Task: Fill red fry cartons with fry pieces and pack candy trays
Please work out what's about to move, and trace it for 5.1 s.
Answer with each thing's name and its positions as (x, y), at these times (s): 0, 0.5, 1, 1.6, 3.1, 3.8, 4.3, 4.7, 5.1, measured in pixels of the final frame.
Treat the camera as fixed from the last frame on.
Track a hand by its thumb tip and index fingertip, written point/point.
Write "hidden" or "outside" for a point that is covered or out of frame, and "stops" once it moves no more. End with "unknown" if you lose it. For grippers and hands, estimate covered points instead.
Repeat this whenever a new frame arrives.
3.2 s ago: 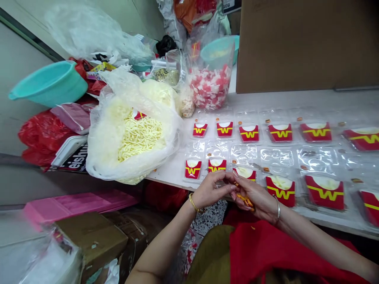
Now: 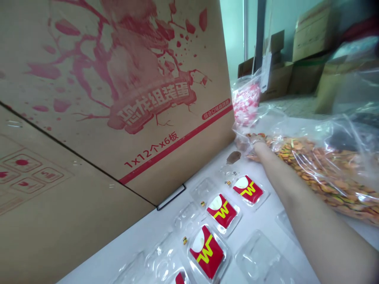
handful of round pizza candies: hidden (253, 138) (256, 235) hidden hidden hidden hidden hidden outside
right hand: (243, 141)/(245, 137) (256, 124)/(256, 128) (251, 213)/(251, 213) unknown

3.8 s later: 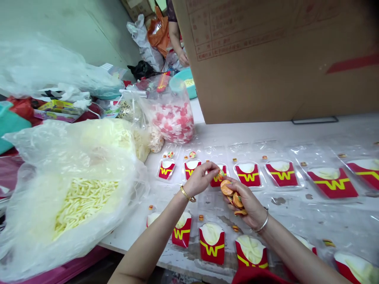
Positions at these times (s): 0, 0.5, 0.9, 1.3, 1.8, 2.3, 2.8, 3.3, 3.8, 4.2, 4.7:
handful of round pizza candies: (233, 196) (247, 194) (259, 191) (281, 192) (295, 195) (316, 189) (325, 185) (329, 192) (371, 200) outside outside
round pizza candy: (221, 173) (215, 157) stops
round pizza candy: hidden hidden (243, 167) (241, 153) (244, 150) stops
round pizza candy: hidden hidden hidden hidden (282, 172) (297, 157) (287, 143) (280, 147) (284, 146) (288, 146) (288, 146)
round pizza candy: hidden hidden hidden hidden hidden hidden hidden hidden (329, 148) (349, 149) (349, 149)
left hand: (219, 169)/(219, 172) (216, 155)/(215, 154) (247, 168)/(244, 168) (243, 156)/(245, 157) (286, 173)/(280, 171) (305, 163)/(301, 160) (289, 147)/(289, 148) (286, 153)/(285, 151) (329, 150)/(325, 153) (362, 169)/(353, 170) outside/(375, 139)
right hand: (227, 184)/(224, 180) (244, 177)/(239, 178) (260, 174)/(253, 173) (280, 177)/(271, 174) (294, 175)/(282, 174) (316, 174)/(302, 168) (327, 170)/(317, 171) (334, 177)/(320, 174) (378, 187)/(362, 183) outside/(375, 182) outside

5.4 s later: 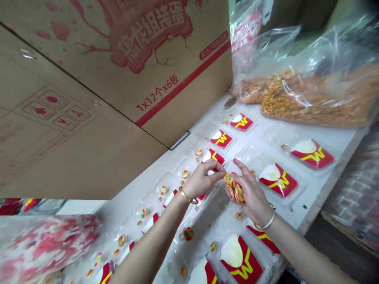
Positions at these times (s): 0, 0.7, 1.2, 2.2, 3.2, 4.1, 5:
handful of round pizza candies: (235, 188) (245, 172) (252, 166) (280, 160) (334, 184) (325, 204) (291, 265)
round pizza candy: (225, 174) (205, 130) (210, 133) stops
round pizza candy: hidden hidden (236, 158) (235, 118) (232, 118) stops
round pizza candy: hidden hidden hidden hidden (291, 131) (296, 140) (296, 140)
round pizza candy: hidden hidden hidden hidden hidden (258, 155) (260, 165)
left hand: (227, 174)/(226, 177) (208, 129)/(209, 131) (238, 144)/(237, 146) (250, 115)/(247, 116) (296, 129)/(293, 129) (269, 156)/(267, 157) (246, 204)/(244, 202)
right hand: (235, 173)/(235, 160) (244, 156)/(240, 160) (250, 151)/(245, 153) (294, 143)/(279, 144) (342, 166)/(322, 164) (325, 186)/(311, 182) (282, 244)/(268, 230)

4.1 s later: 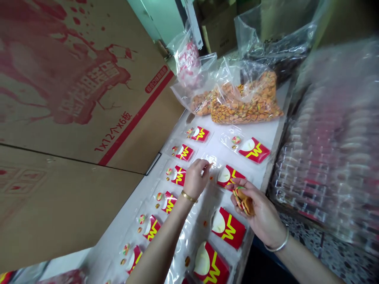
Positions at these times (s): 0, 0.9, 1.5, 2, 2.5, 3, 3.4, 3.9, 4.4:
handful of round pizza candies: (243, 201) (223, 265) (226, 281) outside outside outside outside outside outside
round pizza candy: (210, 166) (217, 173) stops
round pizza candy: hidden (195, 206) (209, 212) (212, 217) stops
round pizza candy: hidden hidden hidden (182, 257) (199, 253) stops
round pizza candy: hidden hidden hidden hidden (169, 249) (168, 271) (170, 275) outside outside
left hand: (211, 167)/(213, 168) (195, 218)/(195, 216) (207, 240)/(211, 230) (176, 271)/(179, 267) (168, 264)/(171, 254) (160, 280)/(161, 279) outside/(166, 280) outside outside
right hand: (241, 186)/(236, 184) (214, 248)/(210, 238) (219, 260)/(217, 236) outside outside outside outside outside outside

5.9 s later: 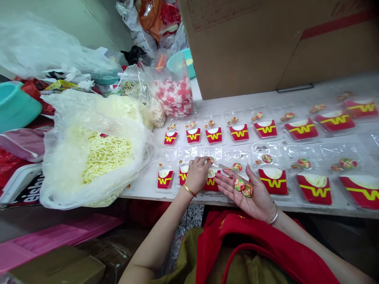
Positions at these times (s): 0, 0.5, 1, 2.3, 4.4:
handful of round pizza candies: (243, 187) (234, 192) (225, 190) hidden hidden
round pizza candy: hidden (202, 169) (189, 160) stops
left hand: (208, 169)/(214, 163) (199, 170)/(199, 170) (187, 158)/(184, 156) (159, 164)/(162, 161) (145, 187)/(148, 182)
right hand: (244, 168)/(225, 170) (231, 168)/(212, 172) (224, 166)/(204, 171) (146, 111)/(143, 115) (130, 84)/(130, 86)

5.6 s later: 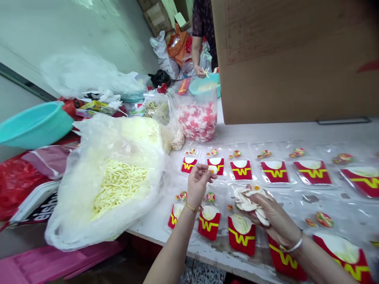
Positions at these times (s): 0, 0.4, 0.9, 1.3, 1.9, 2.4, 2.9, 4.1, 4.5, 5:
handful of fried egg candies: (251, 202) (249, 196) (246, 187) (248, 186) (249, 181) (247, 186) (255, 194) (288, 195) (291, 194) (301, 189)
fried egg candy: (213, 170) (184, 141) (191, 141) stops
fried egg candy: hidden hidden hidden (234, 168) (235, 170) (207, 142) hidden (218, 140) stops
fried egg candy: hidden hidden hidden hidden hidden hidden (248, 168) (245, 148) (237, 140) (250, 135)
left hand: (209, 169)/(206, 168) (186, 145)/(187, 143) (207, 150)/(207, 147) (234, 165)/(233, 169) (241, 174)/(237, 171) (209, 142)/(208, 141) (230, 149)/(229, 148) (243, 154)/(241, 150) (232, 140)/(234, 140) (286, 164)/(281, 168)
right hand: (246, 194)/(247, 194) (244, 190)/(244, 188) (243, 181)/(243, 181) (245, 179)/(243, 178) (248, 176)/(243, 170) (245, 179)/(239, 173) (253, 189)/(245, 183) (288, 184)/(276, 177) (292, 183)/(281, 175) (303, 179)/(290, 169)

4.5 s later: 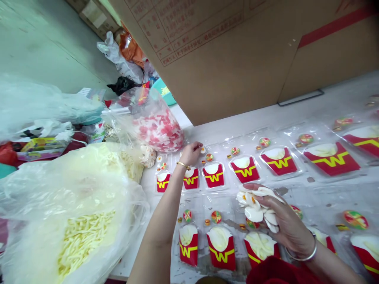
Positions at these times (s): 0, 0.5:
handful of fried egg candies: (258, 207) (266, 200)
left hand: (200, 148)/(203, 146) (246, 175)/(245, 178)
right hand: (257, 195)/(248, 183) (265, 190)/(255, 176)

